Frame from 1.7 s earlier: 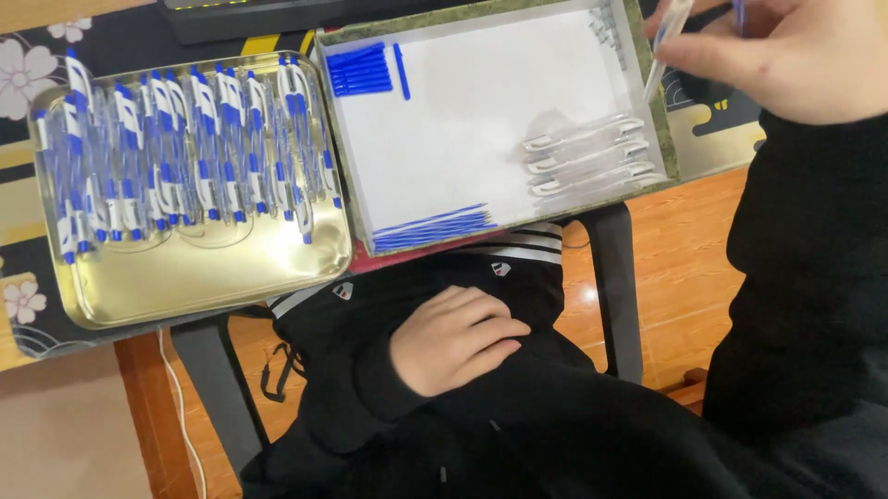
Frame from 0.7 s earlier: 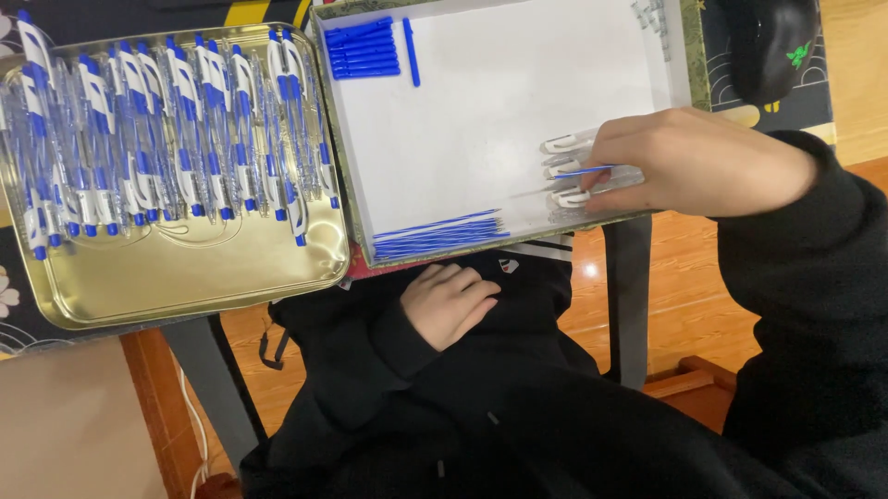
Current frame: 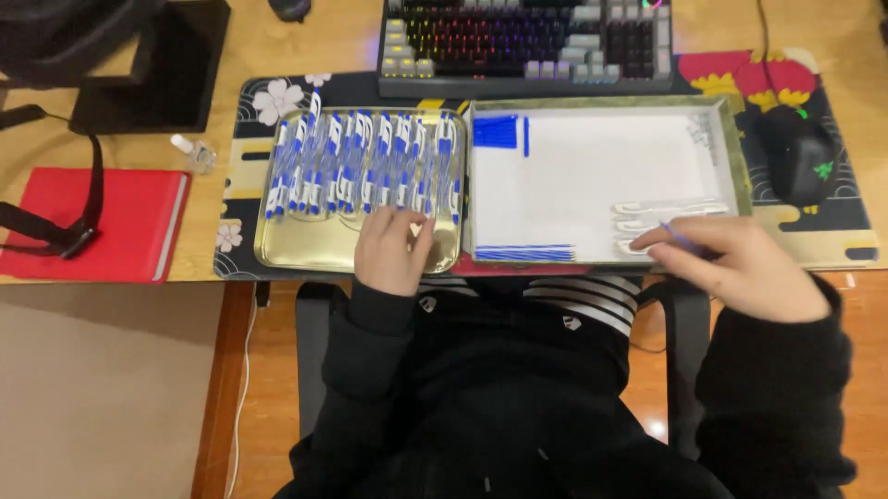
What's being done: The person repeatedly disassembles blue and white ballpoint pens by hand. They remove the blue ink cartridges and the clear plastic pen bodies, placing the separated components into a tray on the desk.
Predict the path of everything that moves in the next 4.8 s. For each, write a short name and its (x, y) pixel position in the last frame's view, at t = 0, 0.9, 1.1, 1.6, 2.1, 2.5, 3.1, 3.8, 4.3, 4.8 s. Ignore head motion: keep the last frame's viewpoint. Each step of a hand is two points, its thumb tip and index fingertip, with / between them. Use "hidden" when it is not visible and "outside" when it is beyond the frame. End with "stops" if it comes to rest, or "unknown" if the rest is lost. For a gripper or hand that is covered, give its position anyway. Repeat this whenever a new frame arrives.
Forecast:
thin blue ink refill: (685, 241) (601, 268) (630, 300) (602, 389) (547, 314) (552, 301) (548, 337) (580, 318) (591, 335) (582, 343)
blue and white ballpoint pen with clear barrel: (427, 187) (342, 222) (412, 263) (520, 357) (489, 326) (492, 330) (498, 324) (512, 337) (490, 319) (486, 322)
left hand: (428, 222)/(419, 222) (331, 248)/(310, 241) (380, 277)/(368, 268) (526, 340)/(517, 319) (466, 305)/(466, 288) (488, 313)/(496, 286) (482, 300)/(481, 267) (502, 312)/(501, 289) (478, 298)/(479, 268) (488, 306)/(484, 276)
right hand: (654, 251)/(637, 251) (583, 265)/(540, 263) (604, 287)/(565, 278) (559, 366)/(525, 346) (529, 301)/(505, 294) (532, 287)/(506, 279) (516, 318)/(496, 301) (535, 317)/(517, 317) (534, 318)/(521, 311) (537, 317)/(517, 305)

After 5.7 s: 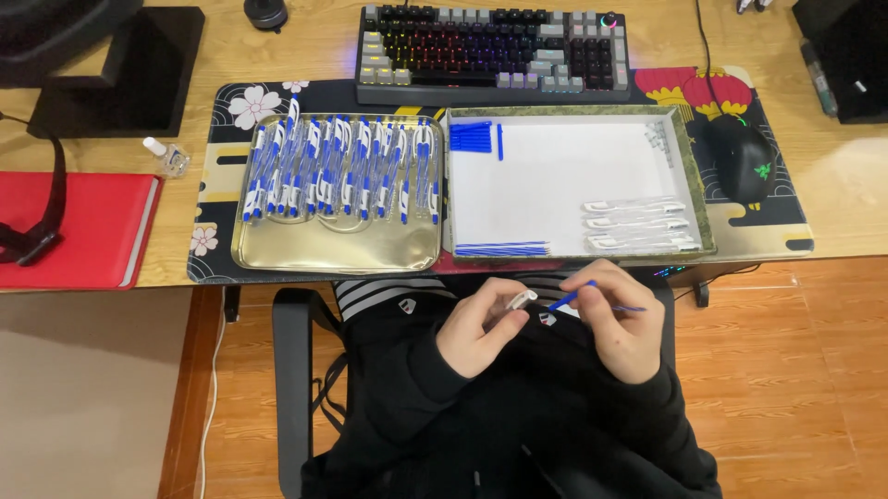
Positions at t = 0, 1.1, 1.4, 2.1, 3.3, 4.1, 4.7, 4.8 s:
thin blue ink refill: (610, 305) (545, 295) (541, 148) (470, 114) (533, 280) (665, 100) (600, 186) (671, 147)
blue and white ballpoint pen with clear barrel: (511, 305) (461, 302) (442, 292) (432, 279) (471, 267) (594, 123) (583, 168) (653, 133)
blue plastic pen plunger: (570, 297) (505, 279) (513, 137) (467, 129) stops
left hand: (526, 315)/(531, 296) (498, 287)/(505, 279) (486, 284)/(482, 269) (470, 273)/(468, 258) (441, 263)/(434, 244) (481, 273)/(488, 263) (478, 270)/(486, 261) (478, 267)/(481, 251)
right hand: (581, 281)/(562, 288) (504, 285)/(499, 278) (516, 153)/(505, 137) (469, 126)/(479, 123) (508, 289)/(486, 270) (589, 128)/(581, 129) (551, 188)/(544, 186) (609, 146)/(605, 145)

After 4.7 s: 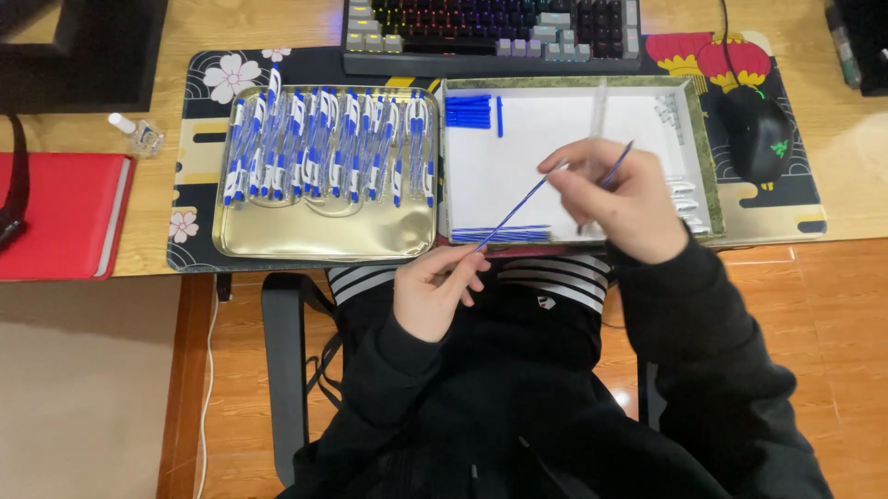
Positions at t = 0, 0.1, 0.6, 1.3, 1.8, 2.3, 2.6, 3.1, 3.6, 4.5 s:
thin blue ink refill: (612, 169) (692, 125) (689, 80) (677, 81) (660, 152) (671, 184) (673, 184) (678, 181) (671, 175) (629, 206)
blue and white ballpoint pen with clear barrel: (594, 150) (674, 110) (691, 68) (682, 72) (675, 154) (654, 203) (656, 204) (657, 202) (649, 206) (649, 206)
thin blue ink refill: (516, 209) (524, 217) (517, 229) stops
left hand: (477, 259)/(486, 249) (476, 255)/(480, 238) (476, 219)/(480, 213) (511, 246)/(503, 222) (509, 248)/(504, 219) (508, 247)/(504, 214) (510, 249)/(507, 212) (498, 240)/(495, 204) (422, 198)/(416, 179) (373, 193)/(372, 182)
right hand: (558, 171)/(549, 169) (622, 124)/(619, 123) (683, 93)/(711, 106) (678, 100)/(703, 79) (661, 169)/(666, 145) (666, 209)/(662, 208) (669, 211)/(662, 207) (669, 205)/(668, 200) (653, 192)/(650, 189) (614, 220)/(605, 215)

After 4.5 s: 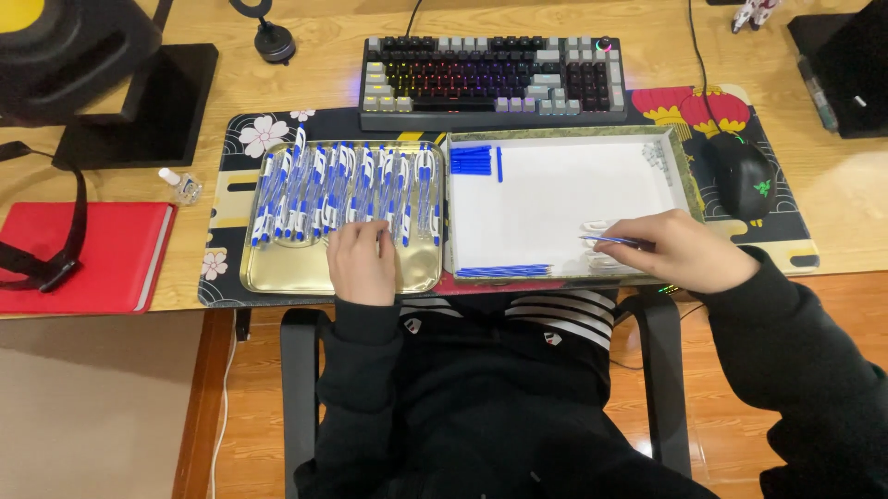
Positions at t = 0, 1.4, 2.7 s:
thin blue ink refill: (617, 241) (550, 315) (543, 345)
blue and white ballpoint pen with clear barrel: hidden (519, 318) (490, 300)
left hand: (384, 233)/(384, 223) (522, 322)/(530, 301) (475, 296)/(476, 285)
right hand: (604, 254)/(597, 250) (527, 311)/(520, 306) (509, 319)/(495, 301)

